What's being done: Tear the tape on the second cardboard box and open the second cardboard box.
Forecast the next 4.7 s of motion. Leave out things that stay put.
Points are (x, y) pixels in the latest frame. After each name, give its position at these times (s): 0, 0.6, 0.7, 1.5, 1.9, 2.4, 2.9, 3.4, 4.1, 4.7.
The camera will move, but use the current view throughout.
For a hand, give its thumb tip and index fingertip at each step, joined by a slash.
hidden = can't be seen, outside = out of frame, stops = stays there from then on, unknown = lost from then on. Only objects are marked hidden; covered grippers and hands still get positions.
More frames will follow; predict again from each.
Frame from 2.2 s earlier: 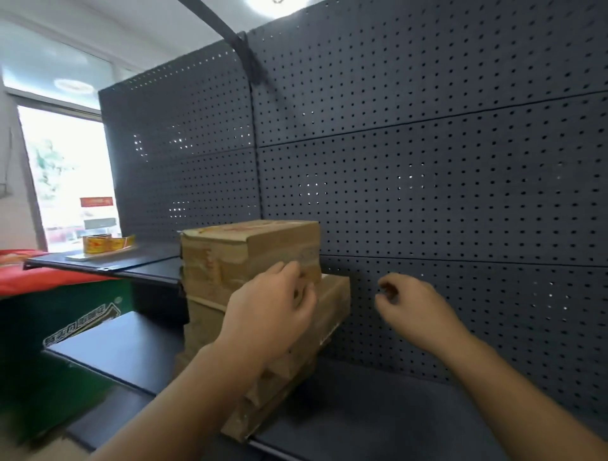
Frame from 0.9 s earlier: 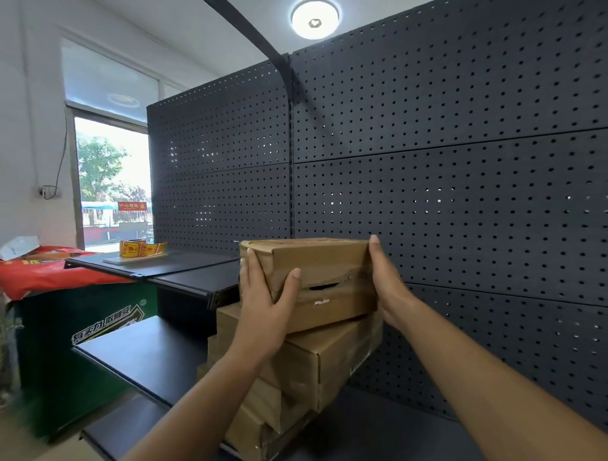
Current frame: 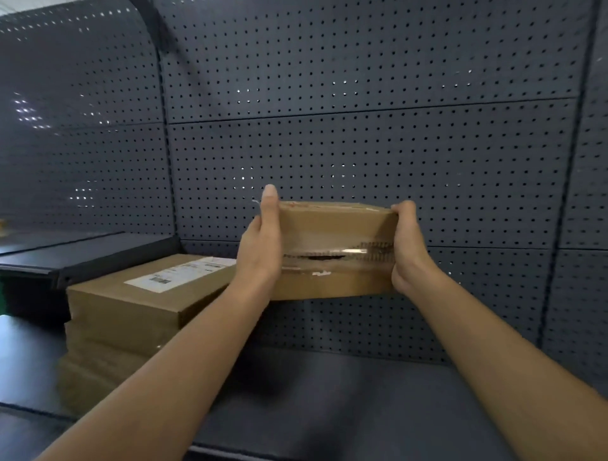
small cardboard box with red lettering and yellow sticker: (333, 251) (418, 340) (421, 353) (417, 377) (420, 371) (423, 367) (423, 379) (421, 378) (400, 352) (406, 371)
left hand: (267, 187)/(274, 209) (357, 305)/(380, 312) (361, 318)/(384, 324) (364, 346)/(380, 343) (380, 338)/(380, 335) (367, 328)/(365, 331) (360, 325)/(358, 322) (364, 334)/(360, 321) (365, 311)/(339, 326) (362, 318)/(352, 317)
right hand: (396, 206)/(384, 228) (474, 311)/(456, 316) (476, 324)/(460, 330) (460, 350)/(460, 353) (464, 343)/(458, 353) (483, 384)/(486, 378) (492, 346)/(472, 355) (484, 378)/(467, 374) (468, 375)/(457, 364) (466, 408)/(455, 390)

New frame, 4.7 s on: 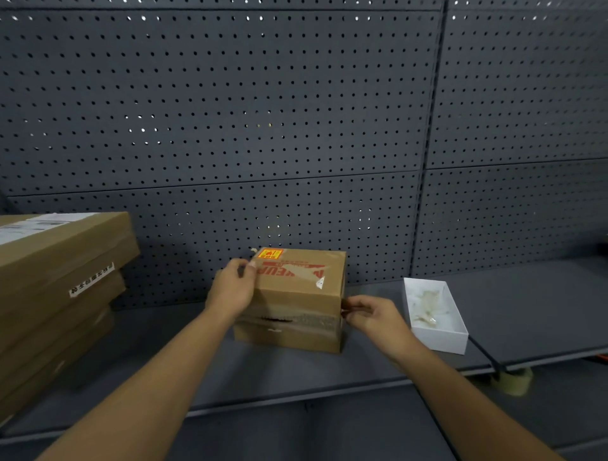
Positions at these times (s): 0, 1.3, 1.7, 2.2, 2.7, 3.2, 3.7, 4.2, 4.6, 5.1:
small cardboard box with red lettering and yellow sticker: (293, 298) (294, 298) (294, 298) (295, 298) (293, 293) (282, 294) stops
strip of clear packing tape: (290, 320) (317, 324) (325, 323) (338, 324) (350, 355) (308, 332) (253, 292) (203, 311) (214, 329) (190, 336)
left hand: (252, 257)/(245, 259) (323, 299)/(311, 265) (325, 296)/(312, 266) (327, 296)/(310, 265) (334, 286)/(310, 267) (338, 313)/(340, 286) (288, 293)/(285, 273) (287, 311)/(250, 293) (249, 321)/(240, 329) (202, 336)/(226, 321)
right hand: (348, 318)/(339, 305) (347, 306)/(344, 307) (352, 308)/(351, 311) (352, 312)/(352, 316) (370, 322)/(369, 330) (336, 287)/(337, 300) (311, 287)/(298, 280) (271, 294)/(289, 278) (257, 288)/(288, 279) (228, 299)/(281, 265)

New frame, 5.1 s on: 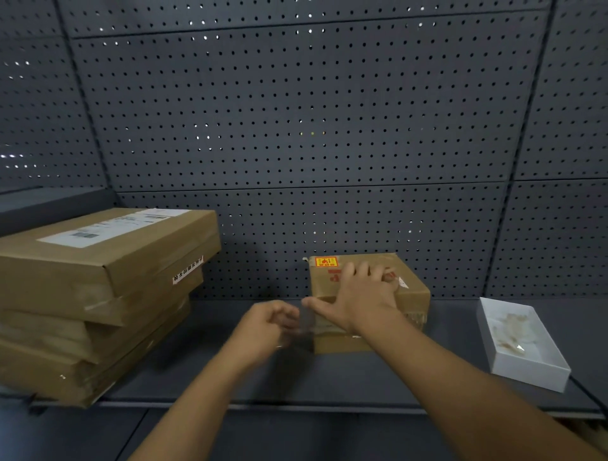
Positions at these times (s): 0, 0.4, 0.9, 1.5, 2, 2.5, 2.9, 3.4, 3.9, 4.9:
small cardboard box with red lettering and yellow sticker: (366, 301) (365, 305) (370, 307) (370, 308) (369, 308) (374, 318) stops
strip of clear packing tape: (299, 332) (316, 328) (324, 328) (315, 319) (308, 304) (317, 277) (329, 252) (352, 276) (371, 281) (391, 261)
left hand: (276, 333)/(299, 322) (306, 313)/(318, 323) (332, 321)/(333, 322) (305, 314)/(302, 308) (293, 292)/(298, 303) (298, 269)/(310, 290) (329, 246)/(322, 263) (357, 255)/(371, 264) (366, 267)/(384, 261) (368, 246)/(377, 253)
right hand: (304, 300)/(352, 271) (318, 306)/(352, 280) (327, 314)/(356, 288) (327, 312)/(355, 285) (323, 314)/(355, 284) (343, 270)/(344, 281) (340, 256)/(331, 256) (357, 270)/(358, 262) (375, 273)/(363, 274) (397, 260)/(392, 250)

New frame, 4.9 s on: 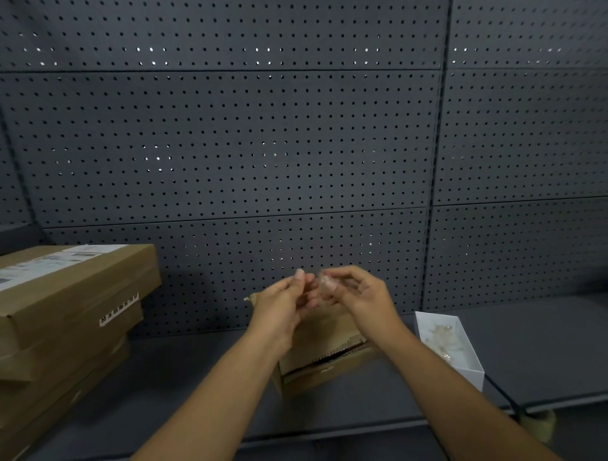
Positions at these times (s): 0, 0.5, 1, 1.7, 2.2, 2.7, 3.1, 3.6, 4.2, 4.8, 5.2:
strip of clear packing tape: (325, 285) (421, 294) hidden hidden hidden hidden hidden hidden hidden hidden hidden
left hand: (303, 273)/(313, 279) (335, 314)/(323, 303) (325, 348)/(322, 303) (331, 366)/(322, 300) (326, 366)/(320, 301) (324, 341)/(313, 306) (326, 322)/(317, 321) (320, 351)/(314, 327) (320, 353)/(262, 316) (305, 362)/(275, 301) (278, 342)/(263, 308)
right hand: (329, 284)/(325, 275) (418, 287)/(425, 296) (448, 322)/(444, 321) (421, 312)/(418, 317) (360, 306)/(367, 310) (376, 301)/(376, 311) (371, 318)/(373, 308) (350, 334)/(366, 312) (375, 329)/(371, 335) (380, 310)/(372, 326) (363, 312)/(363, 334)

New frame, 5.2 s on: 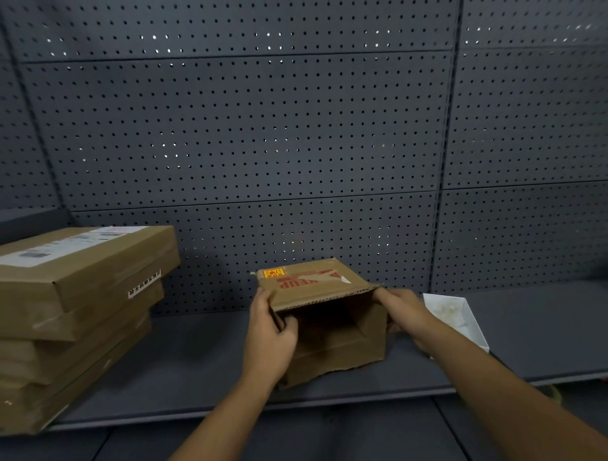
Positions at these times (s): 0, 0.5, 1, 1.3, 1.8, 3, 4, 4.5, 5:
small cardboard box with red lettering and yellow sticker: (323, 318) (307, 321) (306, 320) (307, 328) (310, 327) (316, 326) (326, 320) (330, 323) (333, 325)
left hand: (291, 316)/(276, 285) (252, 312)/(256, 291) (253, 309)/(260, 288) (249, 290)/(253, 289) (270, 295)/(279, 303) (279, 300)/(282, 301) (276, 297)/(278, 298) unknown
right hand: (371, 290)/(371, 311) (370, 293)/(364, 295) (360, 266)/(365, 262) (361, 270)/(367, 289) (369, 284)/(362, 296) (359, 306)/(352, 321) (388, 285)/(386, 299) unknown

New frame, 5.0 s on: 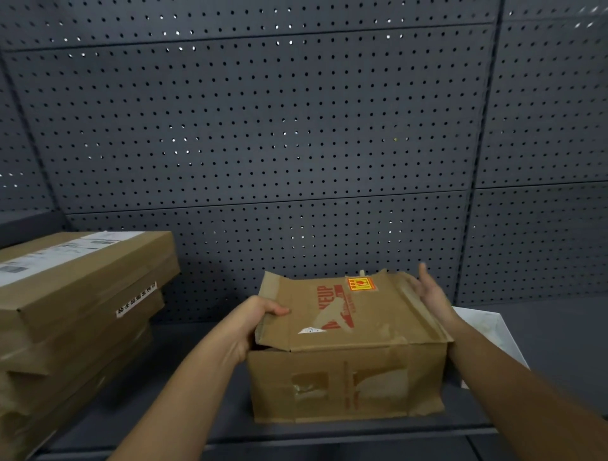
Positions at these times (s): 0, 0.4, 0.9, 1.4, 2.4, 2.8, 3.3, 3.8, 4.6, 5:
small cardboard box with red lettering and yellow sticker: (349, 345) (337, 338) (347, 367) (341, 379) (340, 378) (343, 384) (341, 382) (405, 369) outside hidden
left hand: (288, 316)/(292, 318) (283, 300)/(284, 304) (303, 333)/(291, 320) (297, 356)/(279, 331) (295, 352)/(267, 320) (294, 352)/(267, 316) (283, 350)/(268, 344) (323, 311)/(323, 318) outside outside
right hand: (417, 265)/(389, 281) (394, 306)/(380, 299) (388, 347)/(377, 330) (374, 369)/(382, 327) (387, 346)/(401, 321) (395, 341)/(400, 346) (407, 323)/(404, 323) (502, 316)/(497, 312) unknown

